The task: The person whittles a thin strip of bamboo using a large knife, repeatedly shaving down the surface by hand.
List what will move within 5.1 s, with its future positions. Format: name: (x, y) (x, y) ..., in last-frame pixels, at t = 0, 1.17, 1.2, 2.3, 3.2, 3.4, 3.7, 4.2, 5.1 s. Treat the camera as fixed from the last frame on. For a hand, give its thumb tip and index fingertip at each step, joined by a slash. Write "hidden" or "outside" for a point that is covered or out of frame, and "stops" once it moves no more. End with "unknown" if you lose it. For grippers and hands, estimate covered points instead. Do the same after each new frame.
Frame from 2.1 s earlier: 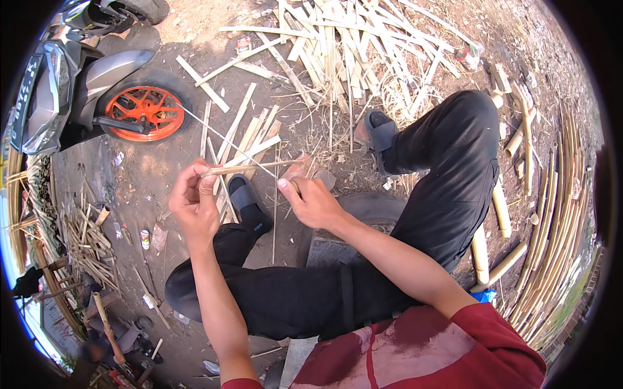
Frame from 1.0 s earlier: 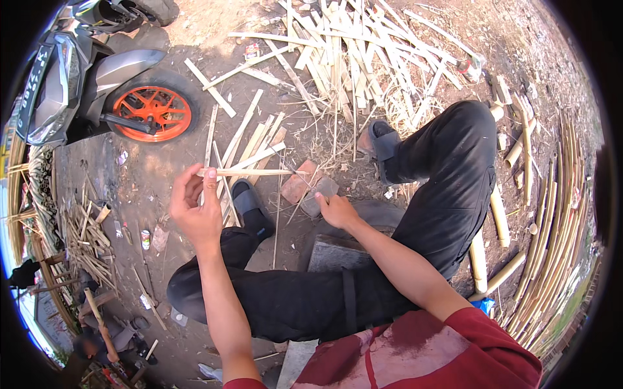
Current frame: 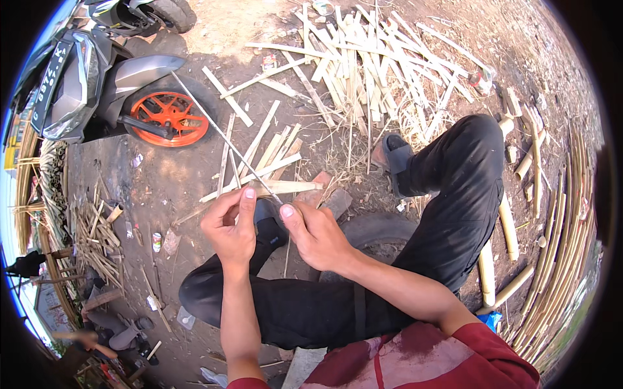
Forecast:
large knife: (238, 154) (286, 180) (280, 178) (284, 178) (330, 197) (294, 177) (289, 171) (286, 170) (298, 179)
left hand: (248, 193)/(248, 188) (234, 195)/(237, 197) (235, 195)/(239, 197) (225, 197)/(229, 201) (218, 195)/(223, 203) (230, 194)/(233, 199) (239, 198)/(235, 190) (257, 197)/(255, 189) (246, 191)/(244, 183)
right hand: (284, 208)/(294, 227) (310, 205)/(317, 222) (305, 205)/(312, 221) (312, 209)/(322, 221) (337, 210)/(345, 222) (320, 203)/(328, 219) (316, 201)/(323, 221) (319, 207)/(322, 229) (324, 207)/(331, 221)

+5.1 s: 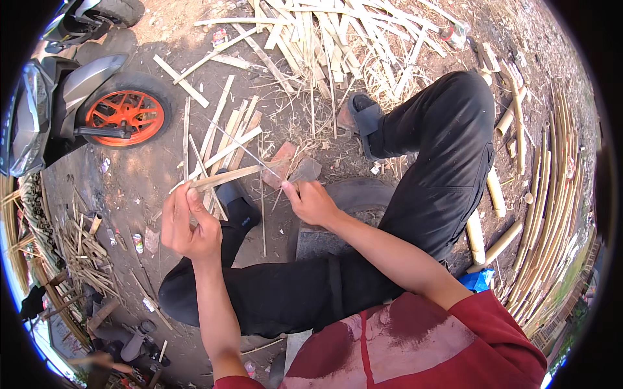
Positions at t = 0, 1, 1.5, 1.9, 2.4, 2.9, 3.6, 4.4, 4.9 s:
thin bamboo strip: (234, 175) (222, 173) (220, 187) (211, 182) (210, 185) (221, 185) (217, 183) (219, 187) (227, 186)
large knife: (255, 159) (288, 174) (295, 181) (299, 183) (295, 176) (301, 178) (286, 176) (299, 178) (286, 182)
left hand: (189, 189)/(185, 181) (155, 189)/(156, 185) (150, 197)/(150, 196) (145, 197)/(144, 197) (144, 198)/(147, 200) (174, 199)/(168, 193) (162, 195)/(160, 192) (165, 204)/(164, 198) (171, 205)/(168, 201)
right hand: (285, 184)/(298, 197) (306, 184)/(316, 196) (312, 194)/(324, 201) (314, 195)/(324, 202) (311, 188)/(324, 202) (314, 187)/(326, 201) (309, 186)/(323, 200) (314, 187)/(327, 197) (301, 194)/(315, 207)

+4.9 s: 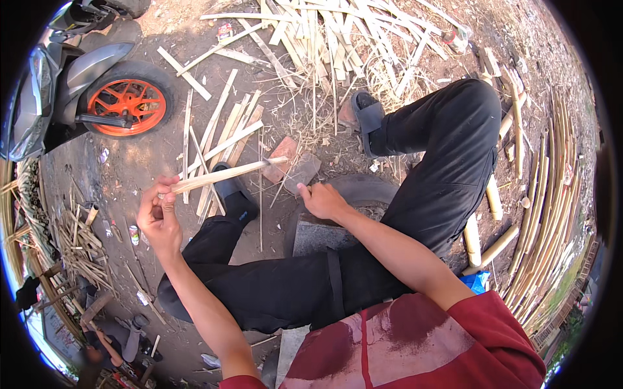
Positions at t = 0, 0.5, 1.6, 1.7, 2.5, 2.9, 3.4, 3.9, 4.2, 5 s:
thin bamboo strip: (228, 174) (228, 176) (220, 179) (218, 180) (216, 187) (214, 191) (200, 170) (295, 129) (246, 137) (217, 159)
large knife: (285, 175) (266, 173) (304, 179) (297, 183) (307, 188) (299, 174) (297, 134) (320, 62) (227, 81) (293, 126)
left hand: (170, 191)/(167, 187) (167, 201)/(164, 196) (157, 194)/(156, 190) (155, 193)/(154, 190) (147, 203)/(147, 200) (151, 210)/(145, 194) (127, 222)/(120, 213) (277, 238)/(277, 214) (200, 148)/(194, 123) (199, 163)/(185, 147)
right hand: (300, 188)/(313, 201) (289, 187)/(306, 199) (316, 189)/(325, 206) (314, 189)/(324, 203) (324, 196)/(335, 205) (315, 186)/(326, 198) (302, 166)/(315, 187) (293, 116)/(302, 118) (258, 170)/(263, 154) (307, 158)/(322, 164)

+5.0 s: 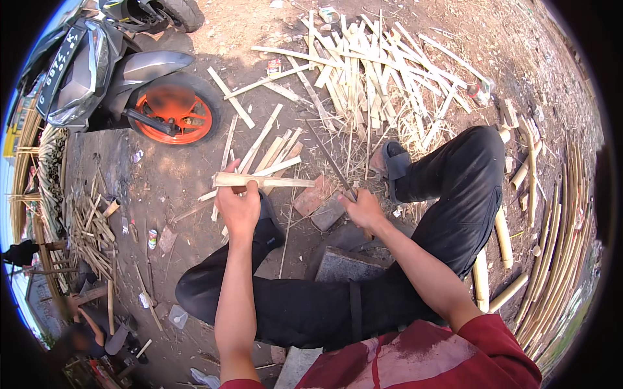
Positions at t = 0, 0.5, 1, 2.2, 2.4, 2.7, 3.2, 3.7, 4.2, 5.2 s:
large knife: (333, 165) (314, 185) (303, 177) (284, 167) (282, 173) (281, 178) (267, 173) (306, 191) (298, 191) (323, 202)
left hand: (249, 181)/(238, 165) (236, 173)/(239, 164) (222, 155)/(239, 157) (242, 160)/(241, 155) (238, 159)/(238, 157) (236, 163)/(235, 161) (237, 162)/(236, 163) (231, 165)/(228, 165) (211, 168)/(211, 168) (214, 164)/(213, 165)
right hand: (342, 196)/(354, 203) (328, 214)/(340, 224) (325, 204)/(337, 228) (316, 198)/(320, 221) (314, 205)/(320, 223) (311, 205)/(319, 221) (300, 204)/(307, 222) (323, 208)/(329, 224) (320, 209)/(330, 224) (342, 220)/(350, 232)

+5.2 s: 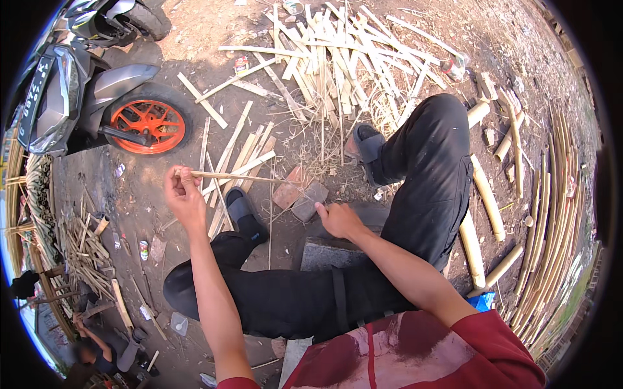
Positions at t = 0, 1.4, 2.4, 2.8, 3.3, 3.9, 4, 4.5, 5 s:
thin bamboo strip: (238, 177) (253, 179) (253, 186) (254, 187) (252, 187) (255, 182) (256, 185) (248, 191) (246, 193)
large knife: (301, 192) (237, 168) (243, 183) (265, 181) (278, 185) (314, 190) (311, 192) (286, 198) (289, 194)
left hand: (186, 167)/(185, 168) (208, 176)/(204, 178) (196, 202)/(192, 203) (197, 199)/(192, 200) (196, 196)/(192, 198) (198, 185)/(194, 187) (204, 183)/(199, 185) (202, 189)/(196, 191) (195, 191)/(192, 192)
right hand: (321, 208)/(331, 220) (277, 198)/(290, 216) (279, 204)/(292, 222) (291, 201)/(305, 218) (306, 206)/(315, 217) (327, 206)/(334, 220) (322, 205)/(330, 219) (308, 212)/(317, 225) (306, 209)/(316, 226)

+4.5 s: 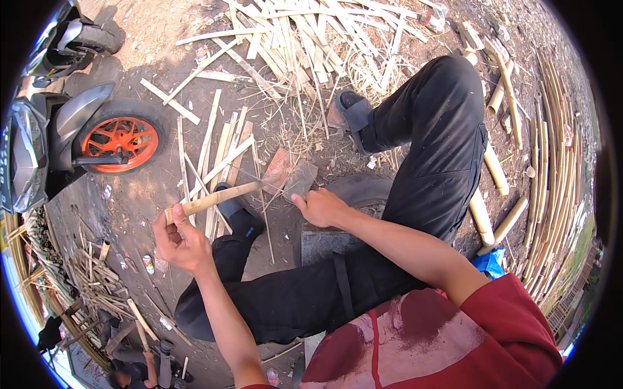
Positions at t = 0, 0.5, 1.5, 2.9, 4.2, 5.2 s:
thin bamboo strip: (226, 194) (224, 197) (222, 201) (215, 210) (217, 206) (214, 201)
large knife: (273, 187) (274, 184) (262, 190) (299, 184) (292, 155) (280, 184)
left hand: (177, 206)/(172, 209) (170, 210)/(169, 211) (169, 226)/(168, 226) (153, 234)/(159, 236) (167, 220)/(162, 209) (158, 219)/(158, 223)
right hand: (298, 198)/(311, 208) (294, 197)/(309, 211) (281, 198)/(296, 211) (315, 190)/(327, 195) (311, 170)/(332, 188) (303, 193)/(321, 201)

